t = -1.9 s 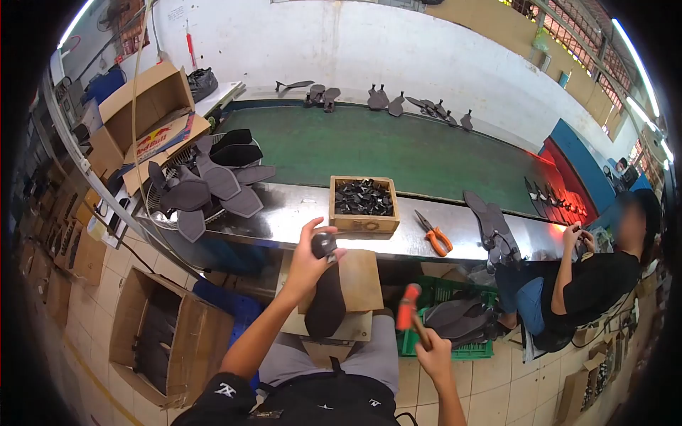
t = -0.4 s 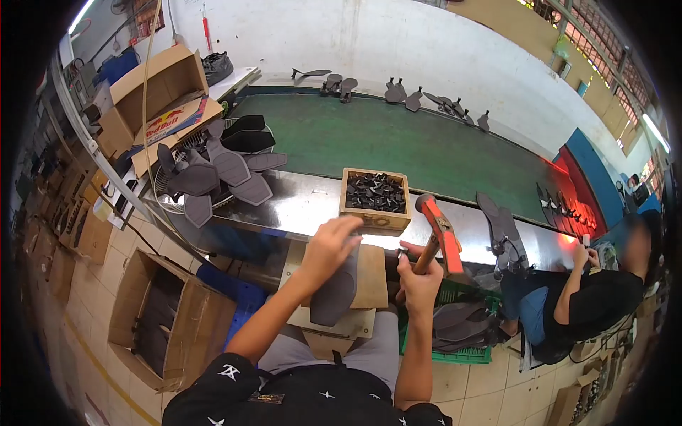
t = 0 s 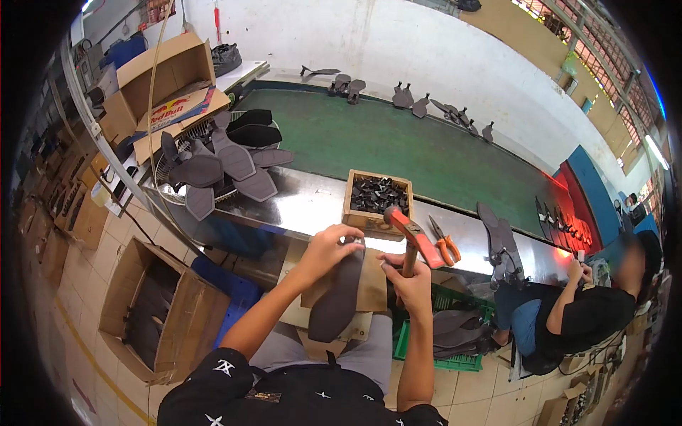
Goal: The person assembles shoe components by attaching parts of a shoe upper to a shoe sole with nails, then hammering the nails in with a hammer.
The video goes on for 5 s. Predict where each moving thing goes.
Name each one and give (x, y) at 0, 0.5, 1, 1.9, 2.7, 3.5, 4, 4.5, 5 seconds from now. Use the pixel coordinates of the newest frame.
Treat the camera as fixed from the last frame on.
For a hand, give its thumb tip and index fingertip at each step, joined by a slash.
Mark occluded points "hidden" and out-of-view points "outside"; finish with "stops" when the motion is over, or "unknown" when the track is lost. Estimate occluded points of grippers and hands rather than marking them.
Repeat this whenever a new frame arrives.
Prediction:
red-headed hammer with wooden handle: (412, 247) (368, 244) (354, 263) (401, 267) (417, 266) (348, 296) stops
orange-handled pliers: (444, 242) (444, 242) (444, 242) (444, 242) (444, 242) (444, 242) (449, 241) (387, 348) (386, 349)
dark gray heeled shoe sole: (339, 294) (341, 312) (340, 315) (342, 311) (344, 314) (300, 409) (308, 380) (330, 385) (330, 386)
small black heel tip: (382, 259) hidden hidden (355, 259) (352, 269) (340, 383) (322, 333) (341, 339) (341, 342)
left hand: (359, 246)/(360, 234) (353, 266)/(354, 251) (350, 264)/(352, 250) (353, 270)/(351, 238) (348, 281)/(347, 272) (322, 391)/(332, 398) (318, 347)/(331, 353) (339, 352)/(349, 360) (341, 353)/(349, 363)
right hand: (385, 267)/(386, 259) (362, 260)/(363, 252) (365, 266)/(358, 253) (394, 299)/(403, 271) (394, 292)/(401, 271) (344, 386)/(332, 362) (448, 247)/(439, 247) (405, 367)/(389, 357) (402, 369)/(392, 358)

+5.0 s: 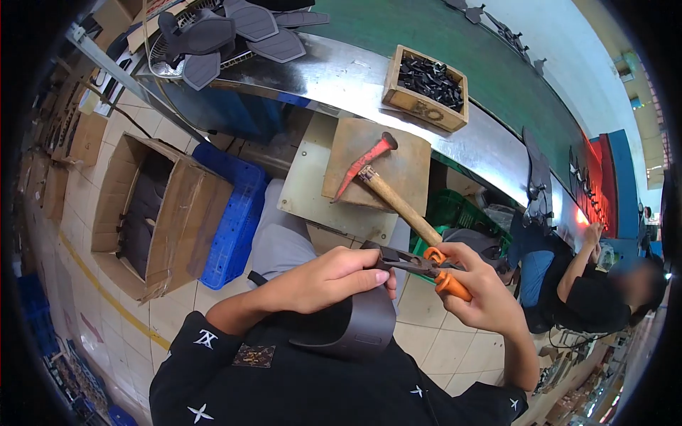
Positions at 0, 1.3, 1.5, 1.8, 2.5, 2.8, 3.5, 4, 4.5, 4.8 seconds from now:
orange-handled pliers: (432, 271) (490, 160) (484, 148) (493, 147) stops
dark gray heeled shoe sole: (362, 319) (346, 320) (345, 332) (293, 275) (240, 9) (232, 9) (219, 10) (538, 254) (493, 268) (528, 289)
dark shoe sole with glossy black heel: hidden hidden hidden hidden (555, 216) (557, 240) (558, 297) (552, 341) (490, 343) (476, 328)
small black heel tip: (385, 256) (375, 255) (368, 263) hidden hidden hidden hidden hidden hidden hidden
left hand: (385, 273)/(389, 287) (372, 277)/(375, 295) (367, 281)/(371, 304) (282, 181)/(311, 199) (235, 33)/(230, 24) (302, 28)/(303, 15) (219, 11)/(210, 16) (521, 239)/(533, 202) (479, 267)/(495, 254) (487, 315)/(512, 280)
right hand: (446, 302)/(437, 284) (486, 175)/(490, 174) (480, 153)/(485, 151) (495, 151)/(501, 146) (563, 222)/(569, 227) (559, 194)/(563, 197) (588, 265)/(586, 269) (534, 395)/(530, 389) (480, 383)/(480, 380) (493, 321)/(507, 312)

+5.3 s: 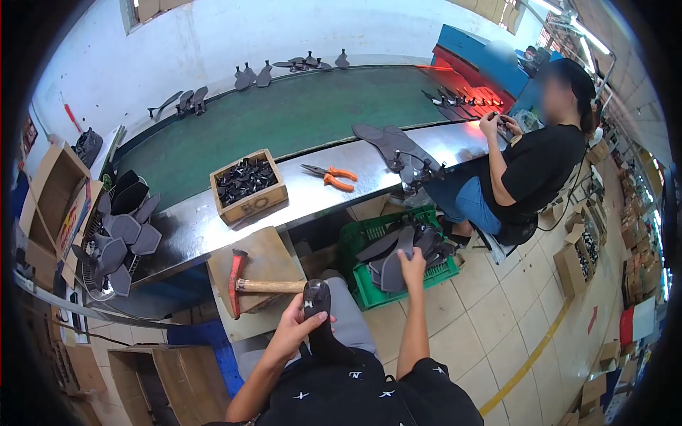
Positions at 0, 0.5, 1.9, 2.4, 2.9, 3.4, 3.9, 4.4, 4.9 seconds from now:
dark gray heeled shoe sole: (397, 259) (394, 321) (429, 317) (372, 327) (314, 337) (363, 364) (391, 273) (362, 273) hidden
dark shoe sole with glossy black heel: (323, 330) (334, 265) (291, 301) (259, 323) (253, 334) (266, 344) (261, 328) (209, 374) (215, 395)
dark gray heeled shoe sole: (121, 228) (121, 228) (121, 228) (121, 228) (121, 228) (121, 228) (121, 228) (121, 228) (109, 260)
small black heel tip: hidden hidden (421, 256) (363, 272) (277, 290) (303, 315) hidden hidden hidden
left hand: (326, 316)/(321, 296) (333, 290)/(333, 243) (277, 303)/(320, 299) (274, 325)/(275, 272) (252, 288)/(276, 290) (269, 299)/(300, 298) (252, 285)/(263, 285) (178, 347)/(186, 348) (182, 383)/(190, 383)
right hand: (399, 251)/(410, 249) (400, 347)/(405, 319) (395, 385)/(400, 377) (342, 365)/(353, 343) (286, 340)/(299, 276) (308, 328)/(297, 304) (411, 225)/(411, 215) (357, 176)/(360, 164) (105, 268)/(98, 248)

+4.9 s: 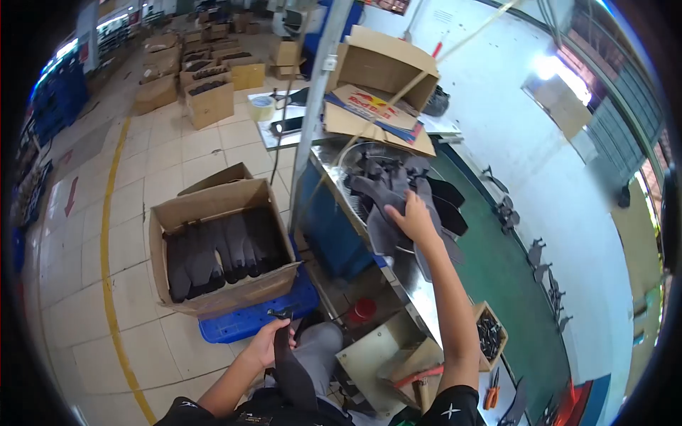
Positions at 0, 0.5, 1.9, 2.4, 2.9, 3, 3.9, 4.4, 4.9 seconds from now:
dark shoe sole with glossy black heel: (288, 362) (279, 328) (383, 393) (275, 313) (261, 326) (269, 311) (357, 356) (280, 351) (279, 343)
dark gray heeled shoe sole: (384, 196) (389, 203) outside (416, 224) (374, 172) stops
dark gray heeled shoe sole: (429, 218) (429, 218) (429, 218) (430, 212) (432, 205) (432, 218) (399, 394) (439, 189) hidden
dark gray heeled shoe sole: (382, 231) (382, 231) (382, 231) (382, 231) (382, 231) (382, 231) (382, 231) (382, 231) (415, 216)
left hand: (286, 320)/(288, 328) (279, 298)/(283, 293) (376, 411)/(398, 387) (289, 323)/(289, 297) (273, 321)/(270, 300) (286, 320)/(288, 292) (365, 378)/(383, 335) (304, 343)/(302, 320) (301, 332)/(302, 307)
right hand: (392, 211)/(409, 196) (397, 204)/(399, 201) outside (427, 237)/(431, 223) (415, 209)/(444, 207) (420, 219)/(441, 214) (392, 425)/(403, 388) (418, 187)/(434, 190) (414, 210)/(412, 215)

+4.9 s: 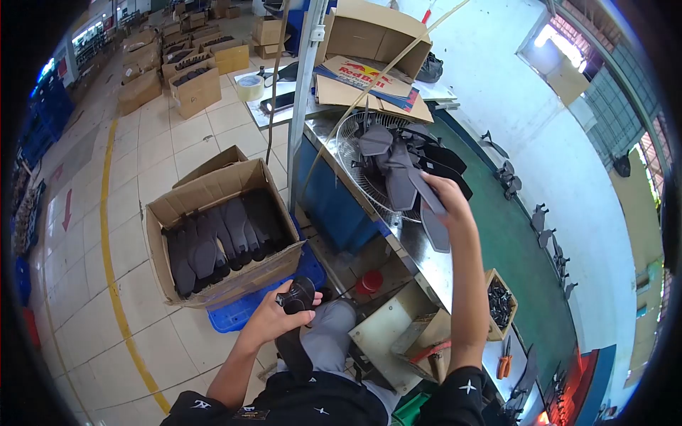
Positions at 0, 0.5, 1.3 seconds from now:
dark shoe sole with glossy black heel: (292, 330) (357, 321) (350, 318)
dark gray heeled shoe sole: (421, 185) (406, 351) (421, 319)
left hand: (313, 317)/(312, 290) (360, 338)/(359, 303) (362, 324)/(371, 271)
right hand: (420, 179)/(417, 184) (411, 382)/(419, 362) (436, 318)/(437, 304)

